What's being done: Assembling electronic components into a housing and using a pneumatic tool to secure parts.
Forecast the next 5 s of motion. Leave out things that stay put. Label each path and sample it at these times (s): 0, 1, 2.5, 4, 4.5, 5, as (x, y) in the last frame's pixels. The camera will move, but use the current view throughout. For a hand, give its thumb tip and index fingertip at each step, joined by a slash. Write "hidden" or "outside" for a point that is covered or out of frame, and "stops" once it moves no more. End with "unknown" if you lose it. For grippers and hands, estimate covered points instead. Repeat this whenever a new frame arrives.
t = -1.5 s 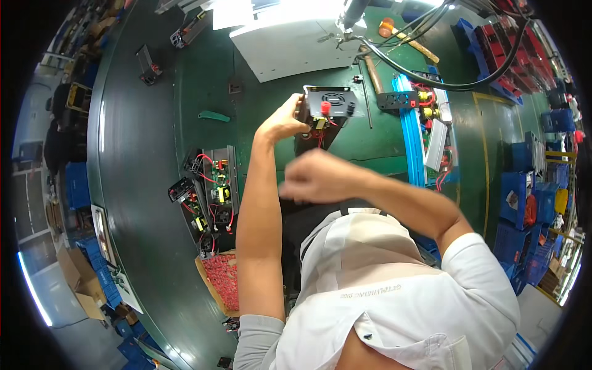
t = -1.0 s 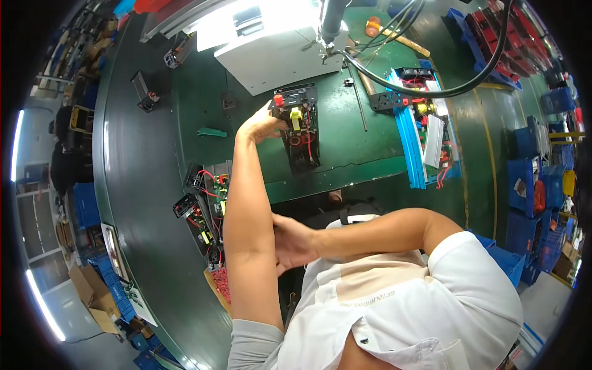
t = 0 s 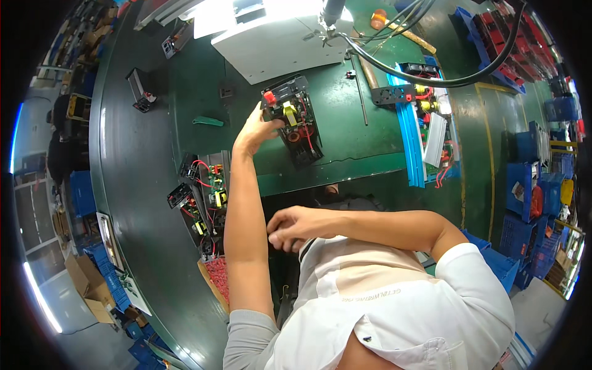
black inverter housing with circuit board and end panels: (295, 118) (310, 152) (305, 128) (304, 135) (309, 137) (301, 130)
left hand: (281, 122)/(276, 101) (304, 155)/(291, 133) (294, 127)/(279, 100) (294, 122)/(275, 105) (295, 120)/(288, 110) (284, 112)/(282, 105)
right hand: (269, 239)/(269, 235) (321, 173)/(291, 133) (302, 118)/(285, 94) (317, 144)/(292, 126) (331, 143)/(297, 110) (322, 136)/(286, 106)

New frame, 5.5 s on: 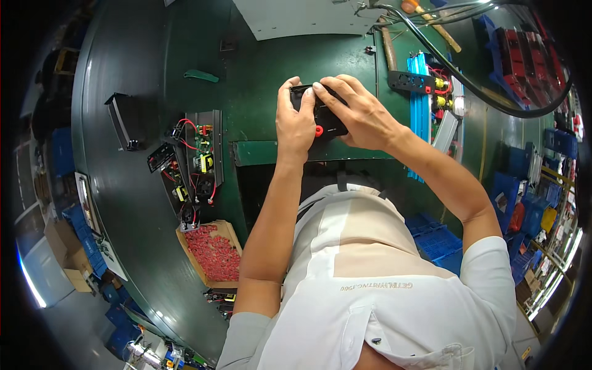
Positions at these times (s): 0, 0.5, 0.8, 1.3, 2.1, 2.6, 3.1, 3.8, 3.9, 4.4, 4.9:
black inverter housing with circuit board and end panels: (323, 115) (319, 117) (319, 117) (317, 118) (316, 122) (322, 125) (321, 120) (317, 94) (319, 92) (313, 94) (316, 105)
left hand: (308, 89)/(298, 79) (310, 90)/(304, 88) (313, 94)/(307, 90) (310, 92)/(307, 91) (308, 93)/(309, 92) (316, 102)/(312, 97) (314, 96)/(310, 89) (286, 73)/(288, 70) (278, 81)/(278, 76) (316, 149)/(307, 128) (320, 155)/(314, 149)
right hand: (343, 129)/(316, 87) (339, 133)/(316, 88) (337, 132)/(316, 89) (335, 133)/(315, 89) (335, 132)/(315, 90) (337, 138)/(321, 93) (340, 137)/(324, 84) (340, 102)/(317, 56) (341, 101)/(318, 55) (334, 95)/(315, 54) (342, 118)/(318, 72)

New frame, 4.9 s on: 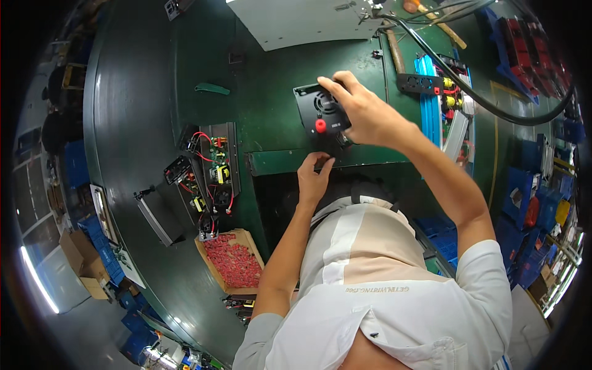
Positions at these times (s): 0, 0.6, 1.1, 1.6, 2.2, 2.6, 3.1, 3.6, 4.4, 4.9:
black inverter housing with circuit board and end panels: (323, 113) (328, 135) (331, 135) (331, 136) (335, 135) (336, 135) (333, 134) (333, 118) (320, 95) (324, 101)
left hand: (331, 162)/(325, 157) (315, 112)/(308, 100) (326, 110)/(319, 109) (328, 111)/(319, 108) (331, 114)/(321, 109) (333, 115)/(323, 105) (327, 110)/(321, 107) (306, 127)/(300, 92) (296, 85)/(279, 73) (301, 80)/(287, 71)
right hand: (348, 123)/(321, 79) (351, 152)/(328, 100) (348, 152)/(329, 97) (349, 145)/(329, 98) (353, 150)/(329, 98) (354, 148)/(330, 101) (351, 149)/(329, 98) (356, 131)/(332, 80) (327, 65)/(310, 47) (328, 81)/(309, 61)

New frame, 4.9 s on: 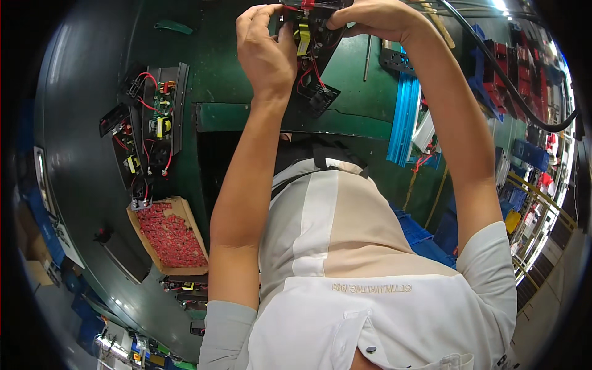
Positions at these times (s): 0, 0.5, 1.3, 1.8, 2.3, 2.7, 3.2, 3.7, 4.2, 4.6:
black inverter housing with circuit board and end panels: (313, 46) (314, 52) (315, 53) (319, 48) (318, 53) (316, 56) (308, 53) (308, 66) (305, 88) (303, 80)
left hand: (293, 18)/(281, 4) (289, 19)/(286, 8) (291, 54)/(290, 43) (297, 58)/(294, 41) (281, 51)/(275, 44) (277, 20)/(291, 17) (265, 21)/(284, 16) (299, 39)/(291, 31) (296, 62)/(290, 58) (289, 53)/(289, 47)
right hand: (328, 24)/(307, 3) (334, 29)/(311, 12) (324, 51)/(317, 5) (329, 51)/(315, 6) (347, 60)/(314, 12) (339, 67)/(311, 18) (328, 72)/(300, 24) (320, 92)/(308, 38) (317, 114)/(307, 60) (316, 107)/(308, 51)

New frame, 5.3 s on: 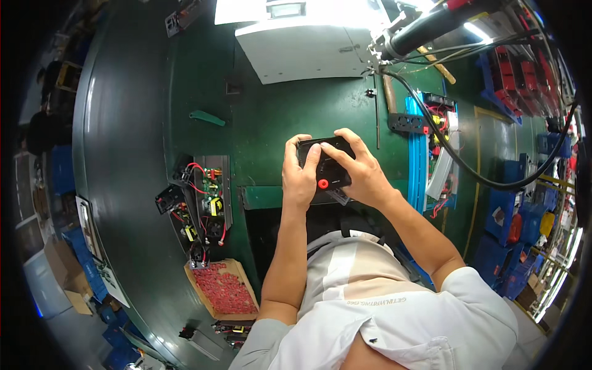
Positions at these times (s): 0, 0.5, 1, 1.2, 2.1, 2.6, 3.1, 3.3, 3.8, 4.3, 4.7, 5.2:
black inverter housing with circuit board and end panels: (327, 166) (327, 182) (327, 175) (329, 176) (330, 177) (326, 174) (330, 174) (331, 173) stops
black pneumatic screwdriver with metal nose: (426, 30) (426, 30) (426, 30) (426, 30) (426, 30) (426, 30) (426, 30) (426, 30) (395, 41) (454, 79) (424, 108) (405, 112)
left hand: (316, 147)/(309, 139) (311, 163)/(310, 153) (315, 157)/(312, 152) (320, 160)/(315, 153) (329, 162)/(317, 153) (319, 162)/(307, 152) (321, 162)/(309, 154) (324, 161)/(311, 153) (328, 156)/(313, 150) stops
right hand: (332, 180)/(324, 147) (337, 195)/(324, 164) (336, 188)/(324, 156) (336, 187)/(325, 157) (340, 188)/(334, 148) (332, 185)/(350, 140) (356, 193)/(357, 148) (387, 152)/(396, 104) outside (514, 13)/(507, 21) (458, 58)/(465, 54) (421, 65)/(428, 56)

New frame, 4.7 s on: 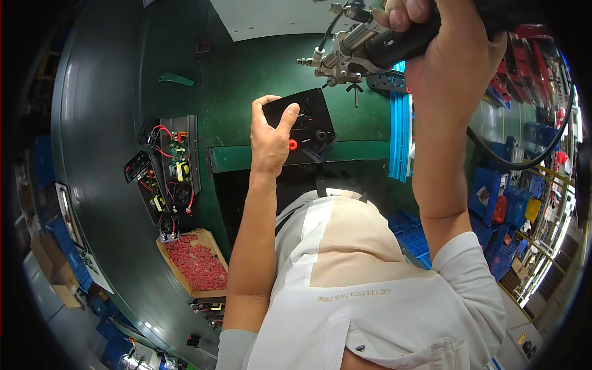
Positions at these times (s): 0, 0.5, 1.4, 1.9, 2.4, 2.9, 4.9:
black inverter housing with circuit board and end panels: (302, 121) (301, 122) (306, 120) (308, 120) (308, 119) (309, 119) (311, 149)
black pneumatic screwdriver with metal nose: (400, 43) (377, 47) (358, 15) (326, 35) (311, 45) (315, 54) outside
left hand: (295, 105)/(279, 103) (295, 104)/(279, 103) (300, 105)/(283, 101) (302, 103)/(280, 96) (305, 105)/(281, 94) (308, 105)/(244, 99) (306, 191)/(275, 153)

